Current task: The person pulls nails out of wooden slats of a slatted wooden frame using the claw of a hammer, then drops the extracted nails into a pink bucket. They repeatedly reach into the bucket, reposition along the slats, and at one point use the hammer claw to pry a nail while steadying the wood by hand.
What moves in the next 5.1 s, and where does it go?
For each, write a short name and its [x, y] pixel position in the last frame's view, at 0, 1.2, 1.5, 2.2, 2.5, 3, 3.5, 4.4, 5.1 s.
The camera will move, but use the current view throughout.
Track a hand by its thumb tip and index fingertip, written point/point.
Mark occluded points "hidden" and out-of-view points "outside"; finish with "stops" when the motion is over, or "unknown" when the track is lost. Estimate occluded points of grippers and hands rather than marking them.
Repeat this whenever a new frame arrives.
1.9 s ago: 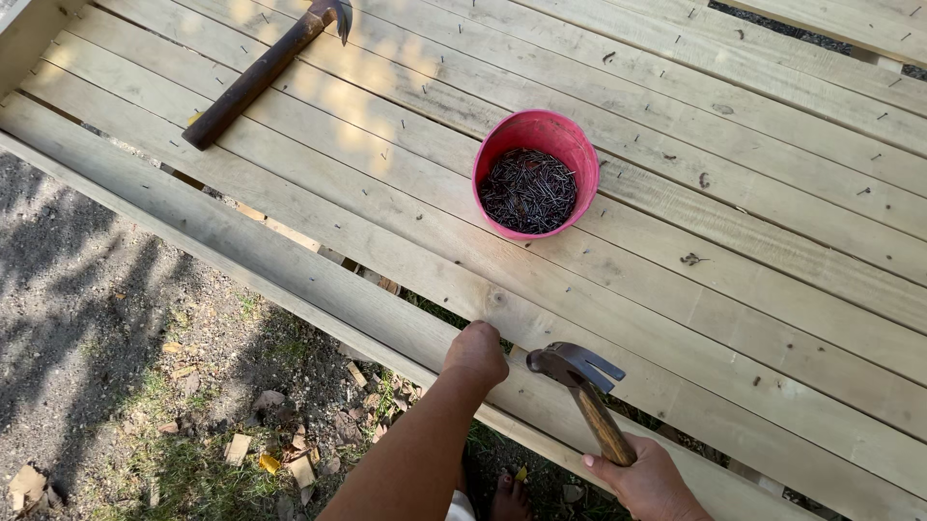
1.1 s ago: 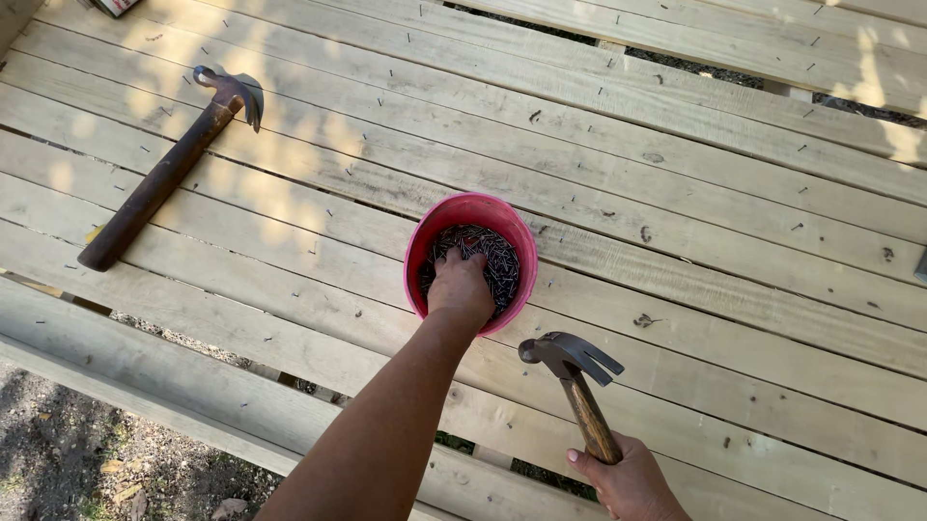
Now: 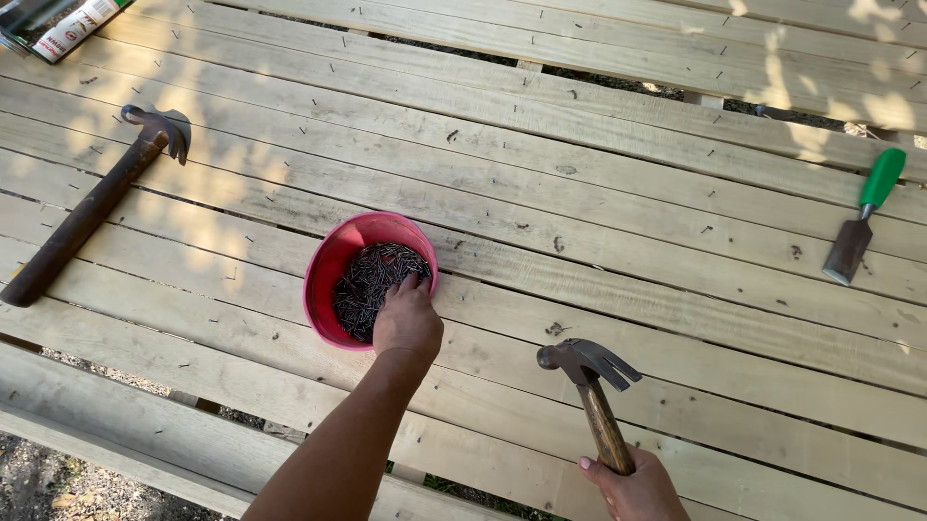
claw hammer with light brown wooden handle: [595, 399] [705, 383] [704, 352] [690, 372] [682, 372] [671, 371] [666, 378] [668, 386] [678, 379]
pink bucket of nails: [371, 281] [583, 246] stops
small metal nail: hidden hidden hidden hidden hidden hidden [577, 231] [646, 292] [649, 297]
left hand: [424, 306]/[429, 281] [566, 319]/[559, 275] [567, 293]/[571, 289] [551, 236]/[554, 222] [544, 262]/[548, 243] [534, 248]/[526, 232] [576, 232]/[576, 224] [648, 292]/[647, 290] [650, 299]/[648, 298]
right hand: [581, 461]/[607, 474] [691, 437]/[702, 449] [688, 401]/[702, 421] [679, 417]/[691, 426] [665, 414]/[680, 417] [657, 410]/[670, 409] [659, 421]/[673, 423] [660, 429]/[672, 428] [662, 422]/[675, 428]

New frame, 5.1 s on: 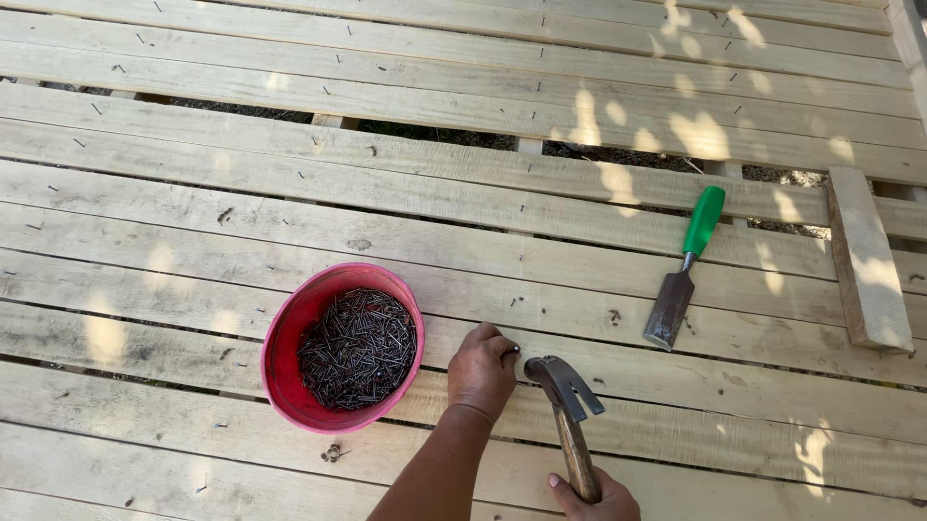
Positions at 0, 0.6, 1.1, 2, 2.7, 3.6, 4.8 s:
claw hammer with light brown wooden handle: [569, 424] [565, 390] [581, 359] [572, 371] [589, 381] [590, 378] [576, 413]
small metal nail: hidden hidden hidden hidden hidden [377, 322] [506, 380]
left hand: [514, 353]/[513, 352] [516, 351]/[516, 349] [476, 369]/[488, 342] [480, 358]/[493, 330] [399, 336]/[400, 332] [377, 321]/[378, 314] [510, 380]/[507, 378]
right hand: [551, 477]/[569, 478] [555, 451]/[574, 457] [566, 423]/[587, 448] [568, 427]/[593, 437] [585, 437]/[605, 451] [582, 433]/[602, 451] [578, 475]/[595, 482]

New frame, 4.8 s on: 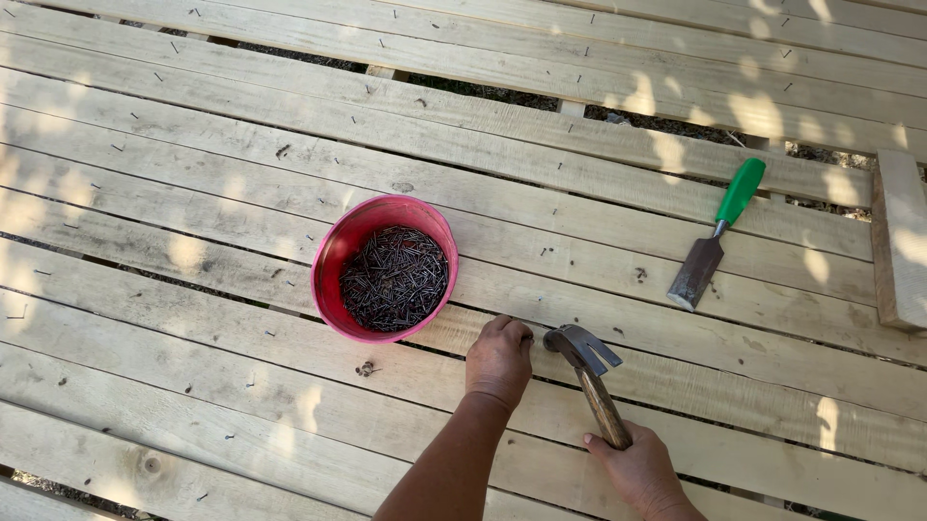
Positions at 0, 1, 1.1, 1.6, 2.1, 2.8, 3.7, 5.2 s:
claw hammer with light brown wooden handle: [591, 382] [600, 362] [605, 359] [598, 366] [594, 360] [585, 371] [600, 374] [603, 376]
left hand: [530, 340]/[528, 338] [523, 343]/[525, 337] [513, 326]/[516, 321] [426, 290]/[422, 271] [420, 285]/[422, 279] [428, 276]/[407, 259] [440, 284]/[437, 278] [420, 278]/[415, 265]
right hand: [587, 439]/[603, 448] [578, 417]/[601, 443] [577, 408]/[599, 436] [578, 415]/[604, 437] [577, 413]/[599, 432] [583, 429]/[605, 438] [591, 425]/[604, 427] [595, 427]/[609, 438]

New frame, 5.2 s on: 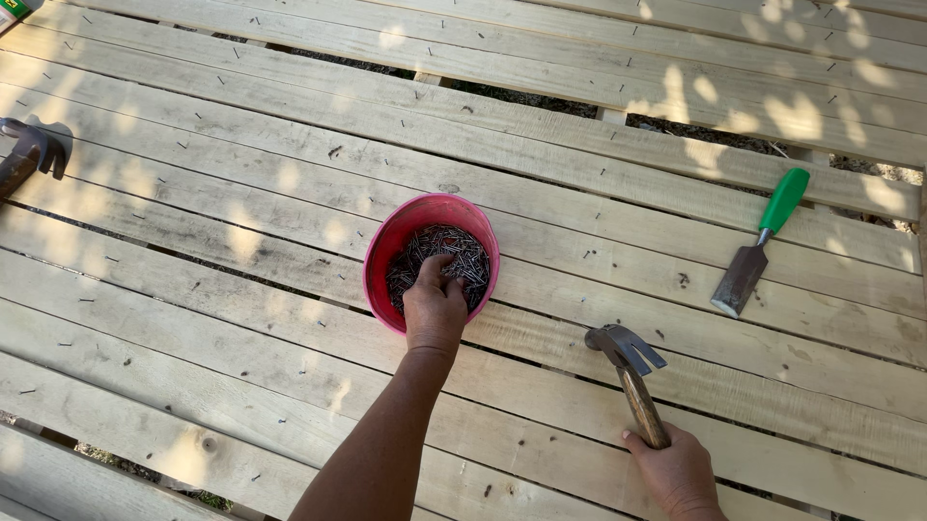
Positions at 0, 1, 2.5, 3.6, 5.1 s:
claw hammer with light brown wooden handle: [633, 384] [633, 383] [622, 374] [624, 400] [638, 383]
small metal nail: hidden [479, 306] [549, 384] [544, 421] hidden
left hand: [457, 278]/[453, 266] [477, 303]/[483, 298] [548, 385]/[546, 384] [525, 382]/[523, 379] [445, 298]/[453, 287]
right hand: [624, 434]/[638, 446] [624, 435]/[638, 443] [615, 433]/[632, 446] [606, 460]/[626, 473] [619, 436]/[635, 464]

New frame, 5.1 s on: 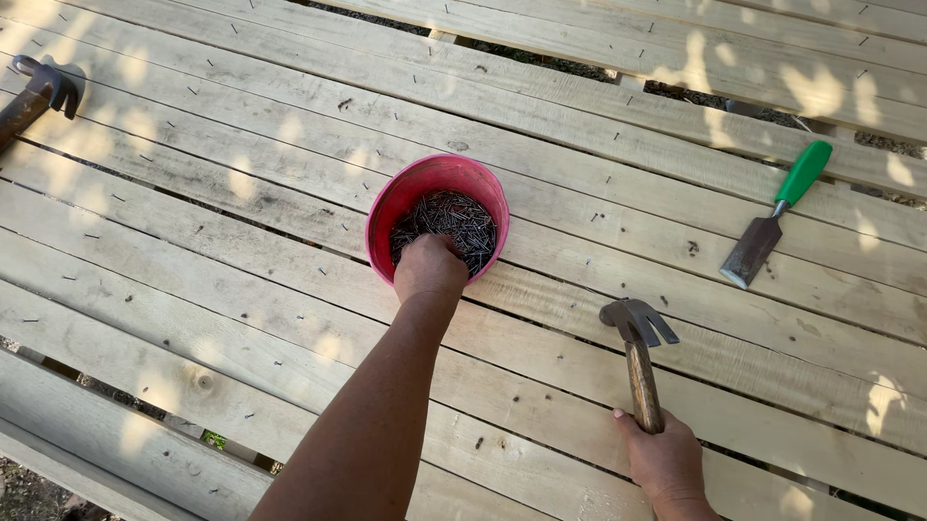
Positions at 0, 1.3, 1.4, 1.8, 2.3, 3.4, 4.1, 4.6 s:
claw hammer with light brown wooden handle: [639, 362] [637, 358] [637, 358] [638, 357] [636, 357] [629, 396] [623, 412] [617, 429]
small metal nail: hidden hidden hidden hidden [462, 266] [546, 383] [536, 399] [544, 397]
left hand: [449, 264]/[457, 254] [467, 272]/[465, 267] [464, 268]/[464, 263] [448, 278]/[451, 253] [457, 270]/[460, 263] [543, 389]/[545, 383] [533, 399]/[533, 398] [541, 401]/[540, 399]
right hand: [616, 413]/[630, 441] [614, 410]/[625, 435] [614, 410]/[625, 435] [615, 409]/[628, 437] [614, 410]/[626, 436] [614, 453]/[632, 475] [615, 469]/[630, 477] [612, 488]/[628, 477]

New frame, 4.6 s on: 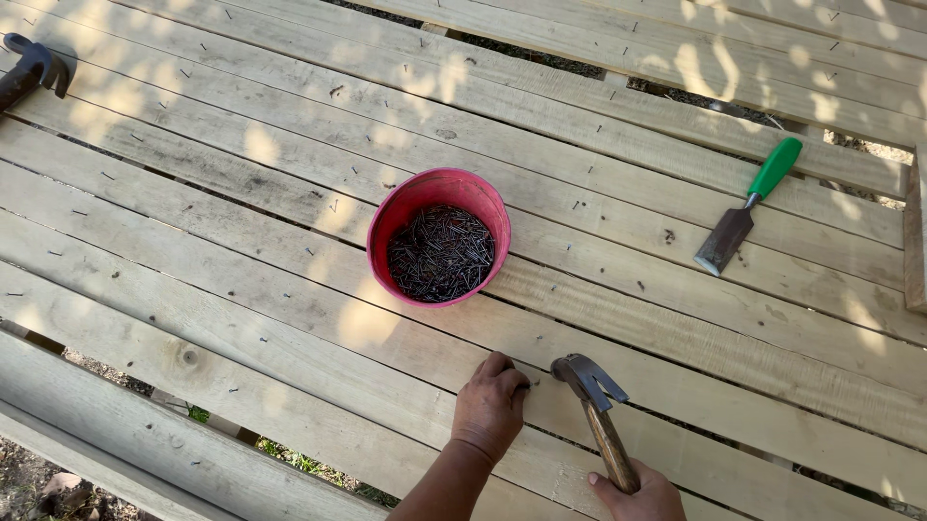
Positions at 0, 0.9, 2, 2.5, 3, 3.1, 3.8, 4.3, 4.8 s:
claw hammer with light brown wooden handle: [598, 420] [596, 419] [574, 434] [585, 415] [592, 409] [611, 402] [636, 404] stops
left hand: [524, 388]/[523, 387] [495, 388]/[496, 384] [446, 280]/[453, 267] [452, 264]/[455, 261] [444, 272]/[454, 255] [444, 276]/[453, 252] [454, 275]/[463, 259] [461, 273]/[469, 262] [458, 276]/[467, 266]
right hand: [593, 477]/[609, 468] [574, 469]/[589, 487] [572, 489]/[584, 465] [582, 473]/[597, 470] [590, 471]/[601, 479] [602, 470]/[627, 483] [518, 424]/[517, 392] [507, 447]/[503, 426] [589, 452]/[586, 440]

